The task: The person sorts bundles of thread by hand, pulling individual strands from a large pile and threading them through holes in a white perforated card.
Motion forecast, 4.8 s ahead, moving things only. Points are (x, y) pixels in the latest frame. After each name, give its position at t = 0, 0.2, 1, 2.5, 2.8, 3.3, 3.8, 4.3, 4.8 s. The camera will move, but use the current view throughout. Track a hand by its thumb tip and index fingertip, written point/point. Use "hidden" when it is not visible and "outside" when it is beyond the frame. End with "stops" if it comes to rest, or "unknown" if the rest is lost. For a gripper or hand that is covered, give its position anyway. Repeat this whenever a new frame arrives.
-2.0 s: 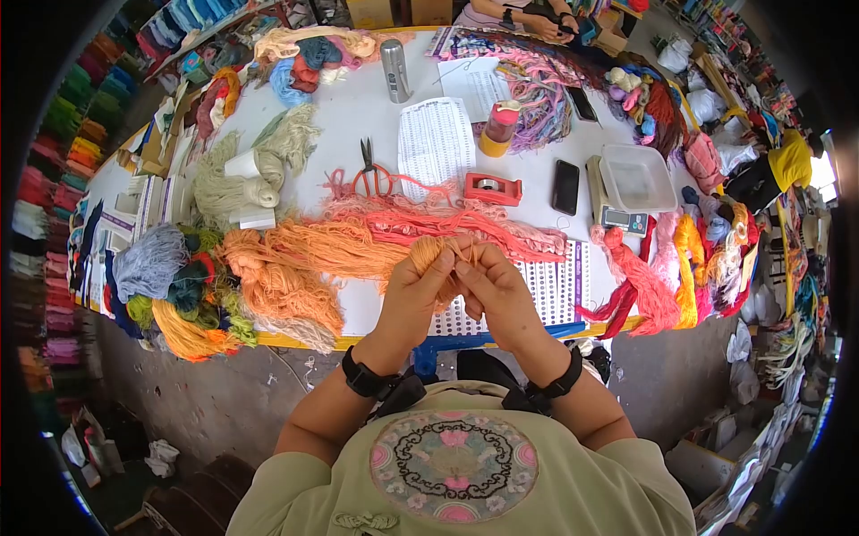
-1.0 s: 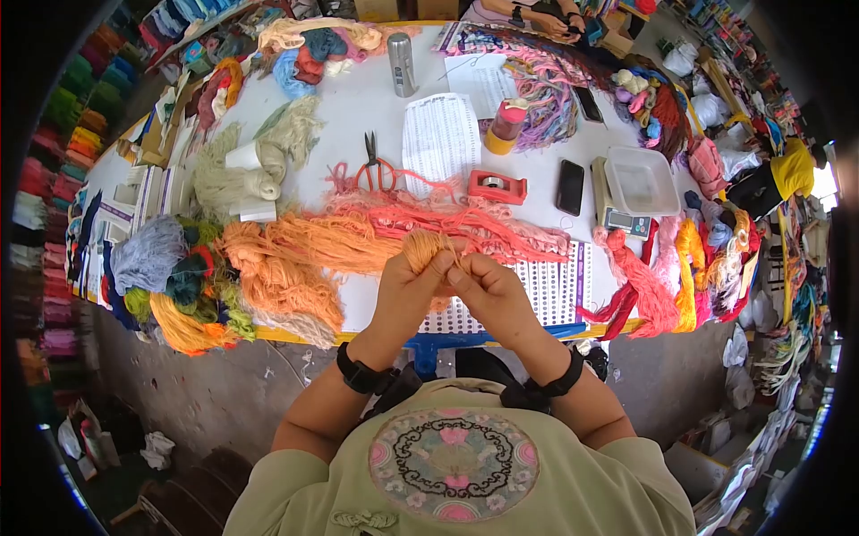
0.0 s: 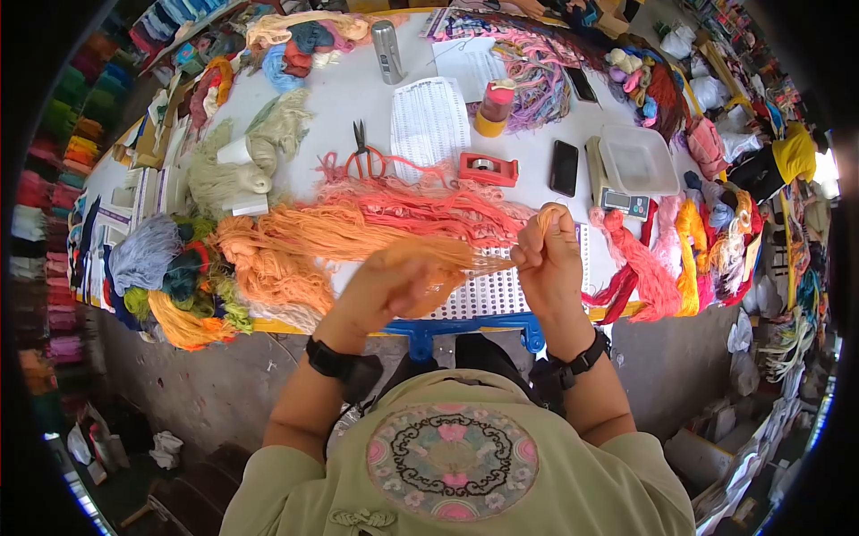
orange thread bundle: (423, 261) (374, 256) (298, 282) (410, 252) (402, 250) (416, 242) (423, 243) (411, 249) (363, 239)
left hand: (415, 269)/(435, 264) (318, 229)/(324, 231) (223, 245)/(231, 238) (487, 251)/(482, 259) (465, 248)/(460, 247) (482, 247)/(485, 248) (500, 256)/(502, 254) (485, 252)/(477, 259) (335, 195)/(345, 204)
right hand: (556, 213)/(545, 223) (569, 243)/(566, 252) (662, 266)/(659, 269) (494, 252)/(499, 246) (498, 251)/(501, 247) (500, 258)/(504, 254) (501, 252)/(501, 246) (501, 264)/(501, 249) (497, 267)/(504, 256)

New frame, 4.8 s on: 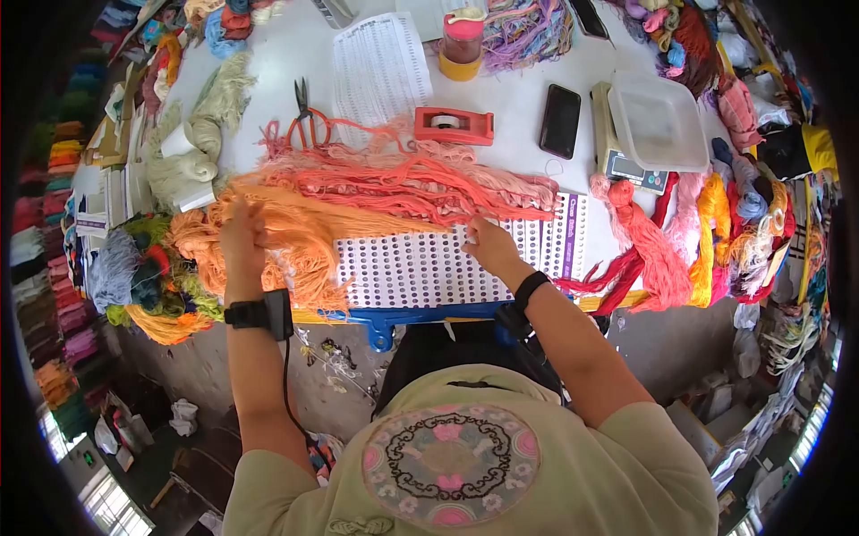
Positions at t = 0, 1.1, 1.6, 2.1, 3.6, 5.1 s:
orange thread bundle: (289, 241) (276, 397) (267, 418) (271, 437) (278, 266) (354, 230)
left hand: (250, 197)/(263, 204) (248, 392)/(279, 368) (254, 418)/(278, 396) (263, 439)/(283, 417) (169, 275)/(171, 266) (427, 219)/(426, 225)
right hand: (465, 250)/(475, 236) (324, 382)/(313, 373) (290, 419)/(289, 412) (290, 446)/(285, 432) (711, 255)/(706, 257) (479, 227)/(482, 224)

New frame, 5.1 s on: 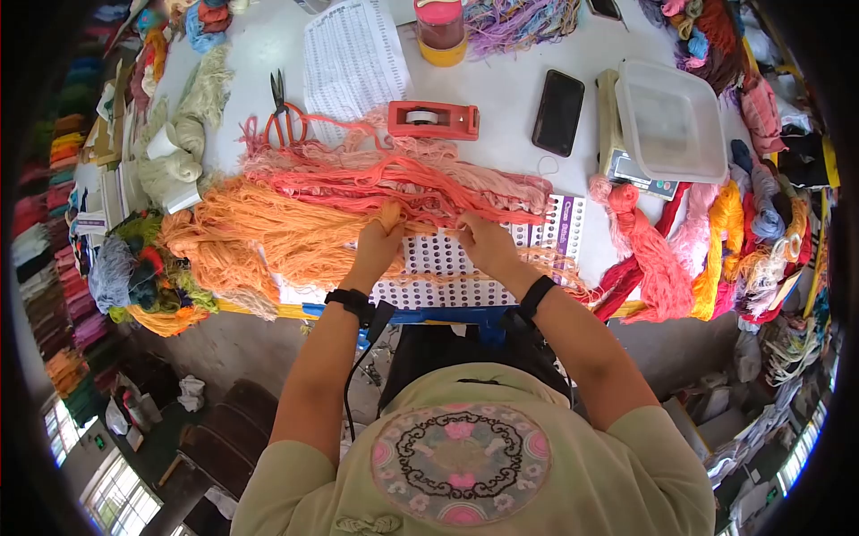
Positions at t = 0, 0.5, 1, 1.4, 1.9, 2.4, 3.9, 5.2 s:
orange thread bundle: (329, 234) (345, 239) (289, 248) (272, 288) (260, 424) (248, 446) (242, 429) (295, 253)
left hand: (404, 222)/(404, 227) (448, 246)/(457, 243) (258, 222)/(262, 230) (261, 262)/(282, 267) (217, 434)/(268, 394) (202, 450)/(247, 435) (248, 441)/(270, 430) (350, 244)/(363, 243)
right hand: (458, 233)/(462, 228) (450, 240)/(456, 228) (455, 243)/(466, 230) (426, 252)/(434, 237) (289, 427)/(287, 411) (276, 446)/(275, 436) (280, 443)/(282, 440) (540, 232)/(540, 230)

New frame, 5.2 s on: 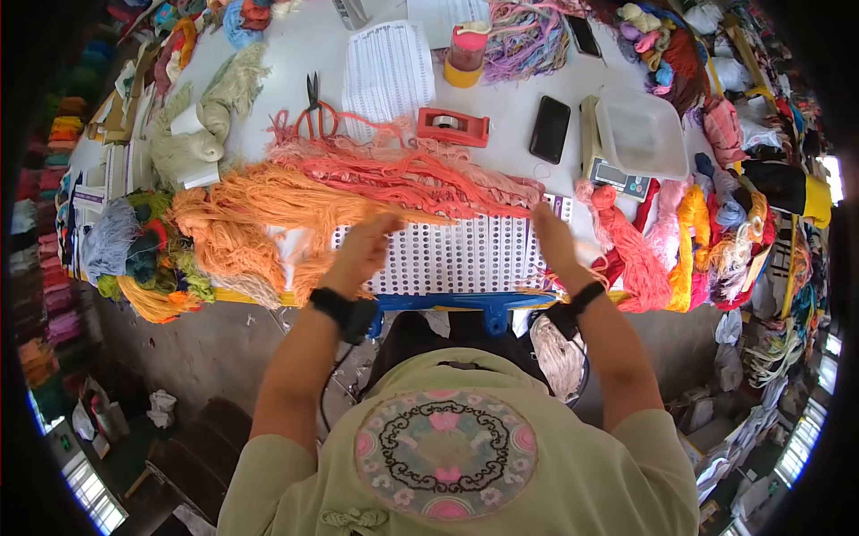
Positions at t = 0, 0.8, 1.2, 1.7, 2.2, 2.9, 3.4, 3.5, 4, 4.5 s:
orange thread bundle: (329, 221) (382, 225) (376, 222) (383, 216) (373, 220) (345, 233) (340, 301) (326, 312) (318, 328) (312, 326)
left hand: (383, 215)/(392, 218) (464, 227)/(458, 233) (449, 220)/(442, 223) (458, 214)/(460, 218) (419, 221)/(417, 229) (360, 206)/(388, 213) (340, 296)/(385, 266) (317, 300)/(370, 265) (294, 321)/(358, 291) (304, 322)/(345, 299)
right hand: (541, 216)/(539, 216) (477, 224)/(481, 218) (477, 223)/(482, 216) (478, 225)/(483, 219) (472, 231)/(480, 220) (432, 230)/(438, 224) (364, 310)/(362, 300) (360, 318)/(357, 311) (353, 324)/(348, 316) (347, 327)/(343, 320)

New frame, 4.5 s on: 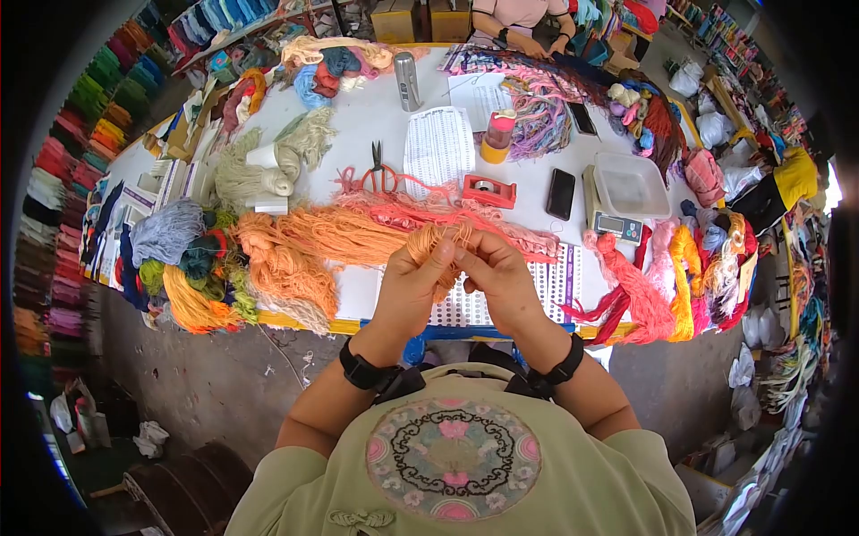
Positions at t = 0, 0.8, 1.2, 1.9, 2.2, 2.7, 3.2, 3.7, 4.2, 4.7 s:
orange thread bundle: (434, 251) (433, 265) (429, 275) (413, 288) (446, 266) (487, 228) (481, 243) (351, 272) (431, 254) (436, 256)
left hand: (436, 238)/(459, 234) (416, 235)/(452, 235) (415, 249)/(460, 245) (413, 268)/(449, 259) (449, 252)/(481, 241) (503, 217)/(525, 212) (455, 205)/(470, 212) (266, 246)/(266, 255) (508, 259)/(507, 264) (507, 267)/(502, 270)
right hand: (460, 248)/(454, 250) (476, 254)/(472, 253) (459, 265)/(453, 267) (449, 285)/(445, 283) (466, 268)/(467, 267) (525, 239)/(521, 238) (563, 228)/(557, 239) (700, 277)/(698, 275) (524, 258)/(526, 259) (518, 264)/(520, 260)

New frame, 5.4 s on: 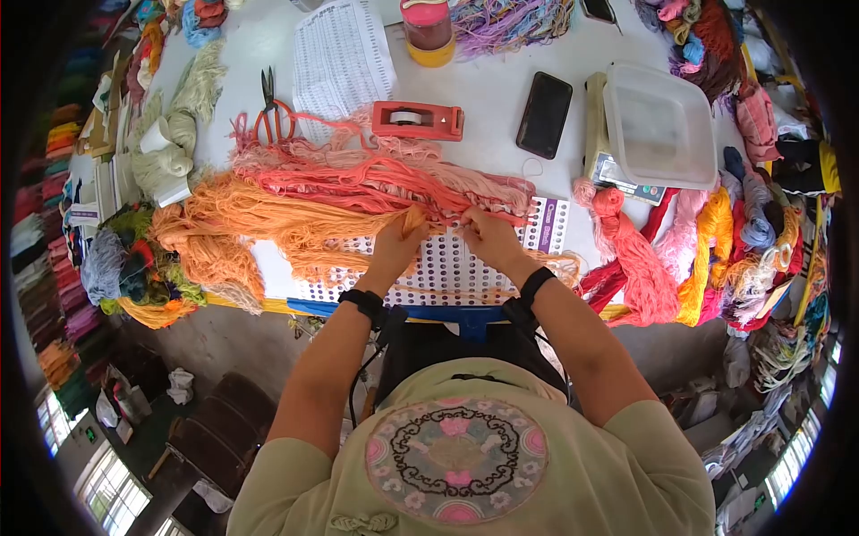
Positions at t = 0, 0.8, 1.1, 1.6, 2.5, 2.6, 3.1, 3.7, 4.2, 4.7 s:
orange thread bundle: (336, 234) (352, 236) (352, 237) (303, 241) (282, 293) (255, 301) (309, 417) (314, 444) (316, 442) (312, 423)
left hand: (425, 230)/(422, 226) (463, 245)/(470, 231) (449, 245)/(447, 240) (268, 215)/(272, 228) (283, 275)/(305, 276) (230, 274)/(252, 266) (289, 428)/(341, 398) (318, 462)/(359, 432) (313, 458)/(358, 431) (324, 441)/(357, 405)
right hand: (461, 232)/(468, 223) (464, 235)/(466, 225) (461, 234)/(466, 228) (461, 224)/(468, 225) (433, 282)/(441, 274) (431, 288)/(438, 280) (335, 424)/(337, 410) (338, 459)/(336, 445) (356, 458)/(356, 443) (345, 442)/(347, 429)

